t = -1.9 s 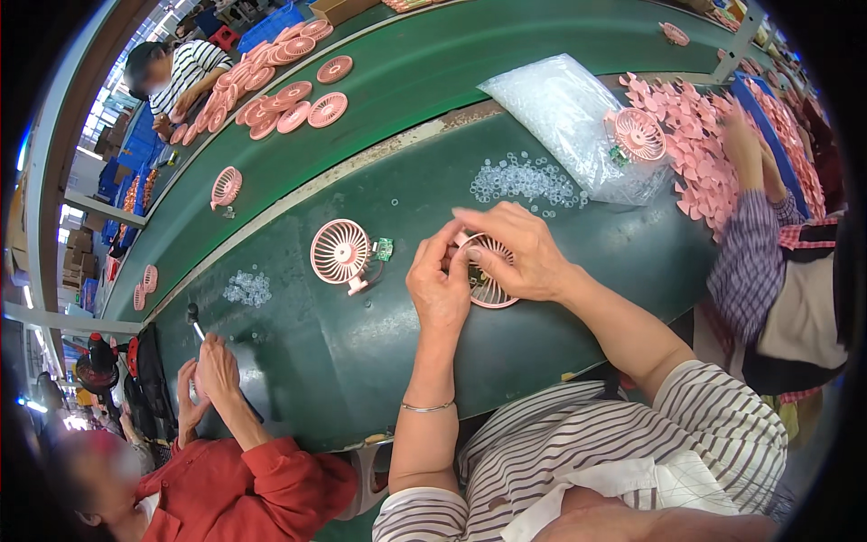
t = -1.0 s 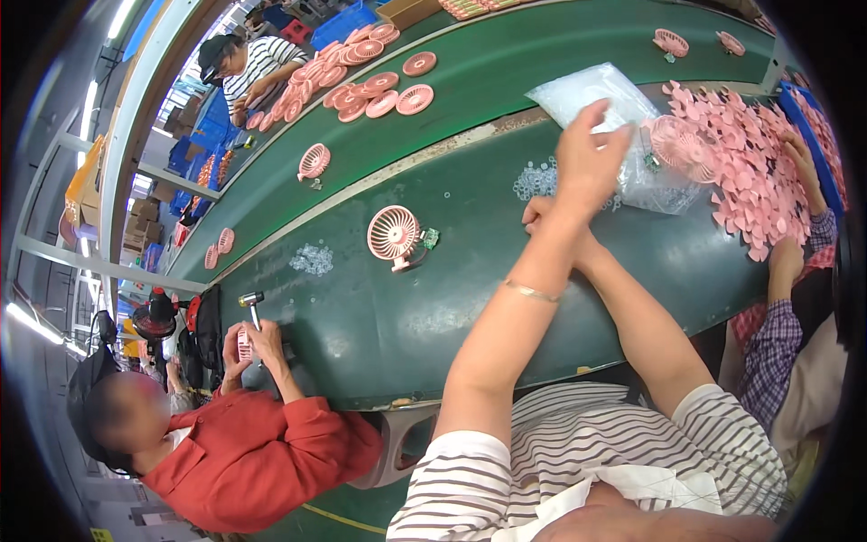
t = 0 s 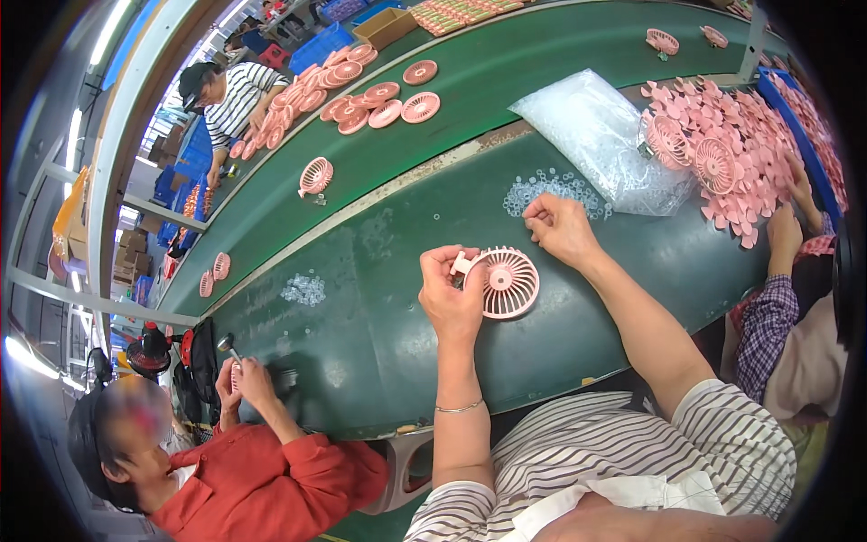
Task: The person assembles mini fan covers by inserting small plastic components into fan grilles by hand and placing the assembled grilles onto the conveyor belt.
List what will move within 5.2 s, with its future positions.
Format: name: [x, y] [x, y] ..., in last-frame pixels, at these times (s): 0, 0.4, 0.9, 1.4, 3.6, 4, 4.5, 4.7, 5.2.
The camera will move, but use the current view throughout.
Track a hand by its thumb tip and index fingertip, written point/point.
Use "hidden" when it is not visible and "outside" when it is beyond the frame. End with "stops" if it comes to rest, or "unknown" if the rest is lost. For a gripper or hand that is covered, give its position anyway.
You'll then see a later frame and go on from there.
pink fan grille: [505, 283] [512, 274] [663, 135] [712, 164] stops
pink fan grille: [316, 175] [316, 175] [316, 175] [352, 140] [515, 280] [518, 277] [646, 140] [649, 155] [649, 155]
pink fan grille: hidden hidden hidden [293, 195] [293, 195] [293, 195] [293, 195] [293, 195] [319, 183]
left hand: [475, 257]/[454, 247] [486, 248]/[465, 242] [580, 109]/[570, 97] [337, 166]/[327, 174] [492, 254]/[479, 240] [484, 251]/[478, 234] [553, 113]/[544, 98] [399, 146]/[396, 127] [342, 192]/[328, 195]
right hand: [530, 221]/[529, 217] [528, 223]/[525, 217] [523, 226]/[525, 217] [533, 242]/[530, 240] [504, 241]/[491, 237] [506, 225]/[496, 244] [504, 244]/[504, 242] [506, 251]/[505, 259] [444, 221]/[438, 212]

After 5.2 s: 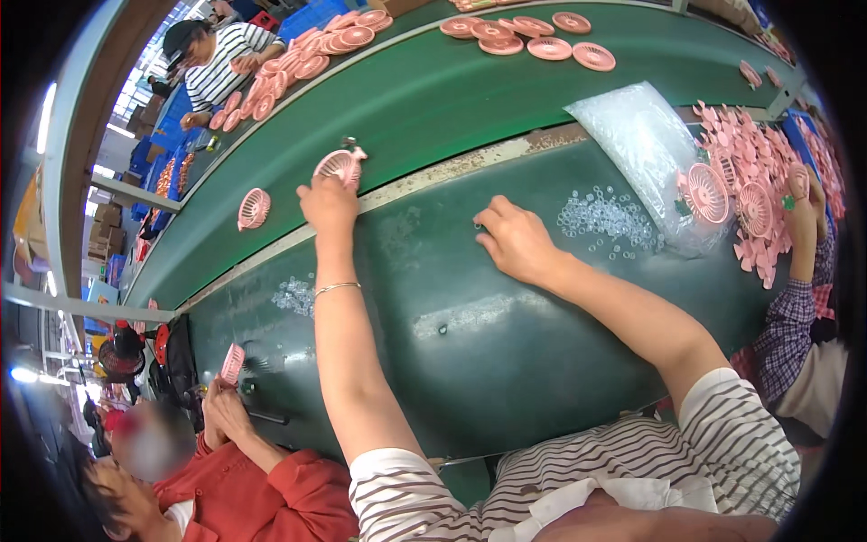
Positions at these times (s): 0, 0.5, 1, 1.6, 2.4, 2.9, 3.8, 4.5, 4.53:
pink fan grille: [337, 171] [564, 325] [594, 320] [618, 327] [628, 333] [636, 332] [574, 324] [563, 300] [570, 277]
left hand: [355, 178]/[337, 181] [523, 257]/[513, 264] [543, 278]/[534, 257] [573, 289]/[560, 267] [580, 296]/[562, 274] [590, 310]/[587, 308] [538, 280]/[558, 268] [548, 266]/[567, 258] [559, 253]/[574, 246]
right hand: [489, 231]/[484, 219] [558, 241]/[560, 246] [578, 253]/[575, 257] [586, 249]/[581, 251] [589, 260]/[586, 260] [598, 264]/[592, 265] [594, 247]/[587, 253] [578, 259]/[574, 263] [578, 261]/[575, 262]

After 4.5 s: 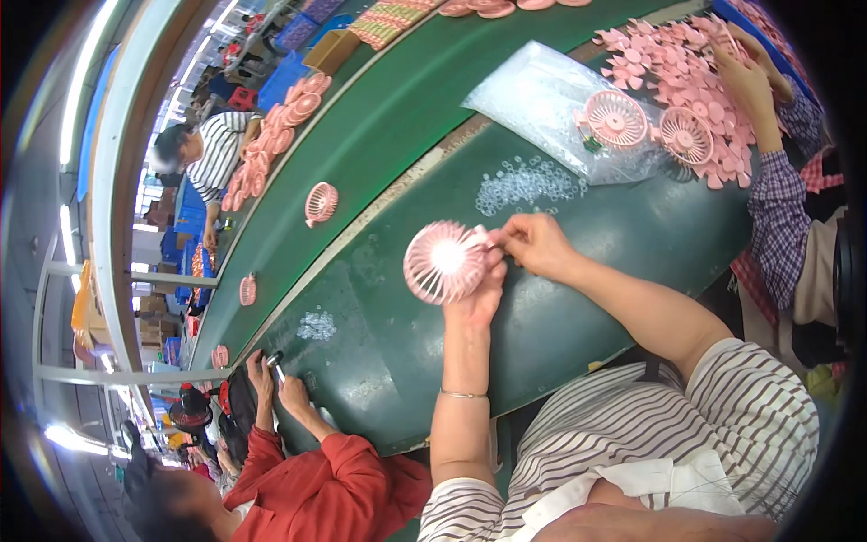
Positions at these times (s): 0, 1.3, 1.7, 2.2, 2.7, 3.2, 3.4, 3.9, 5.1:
pink fan grille: [444, 262] [630, 78] [630, 78] hidden hidden hidden hidden hidden hidden
pink fan grille: [321, 203] [426, 219] [500, 286] [509, 303] [514, 299] [498, 305] [511, 290] [451, 265] [576, 89]
left hand: [465, 240]/[480, 229] [405, 217]/[390, 210] [489, 268]/[471, 258] [504, 274]/[486, 269] [507, 272]/[488, 269] [491, 270]/[473, 260] [492, 268]/[475, 254] [434, 262]/[425, 256] [474, 252]/[475, 247]

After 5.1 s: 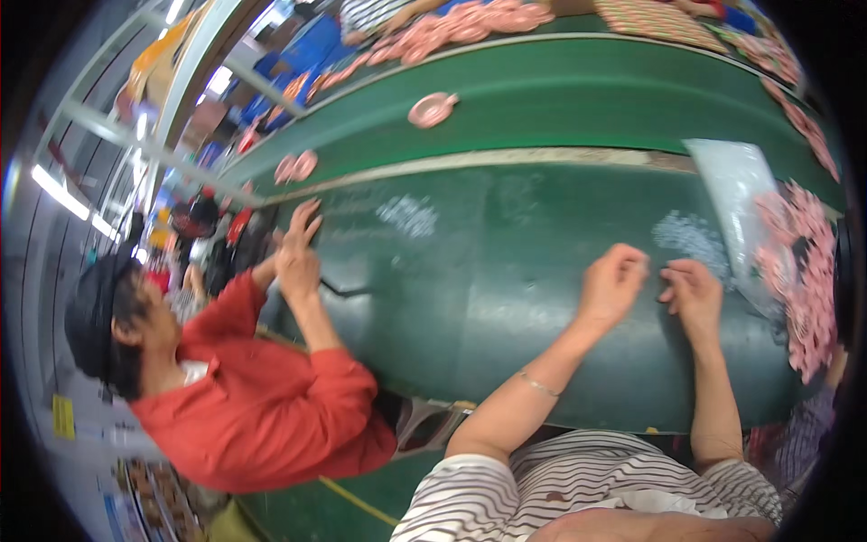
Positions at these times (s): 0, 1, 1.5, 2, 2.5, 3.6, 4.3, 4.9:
pink fan grille: [432, 110] [432, 110] [546, 189] [663, 310] [663, 324] [657, 325] [778, 201] [785, 222]
left hand: [636, 261]/[637, 257] [472, 135]/[459, 116] [563, 176]/[555, 173] [625, 284]/[607, 253] [631, 299]/[622, 282] [638, 296]/[635, 269] [752, 182]/[736, 172] [601, 240]/[603, 237]
right hand: [672, 272]/[668, 265] [665, 286]/[664, 281] [664, 283]/[663, 279] [673, 267]/[672, 261] [665, 275]/[664, 269] [657, 288]/[645, 280] [679, 260]/[684, 255] [693, 254]/[694, 251]

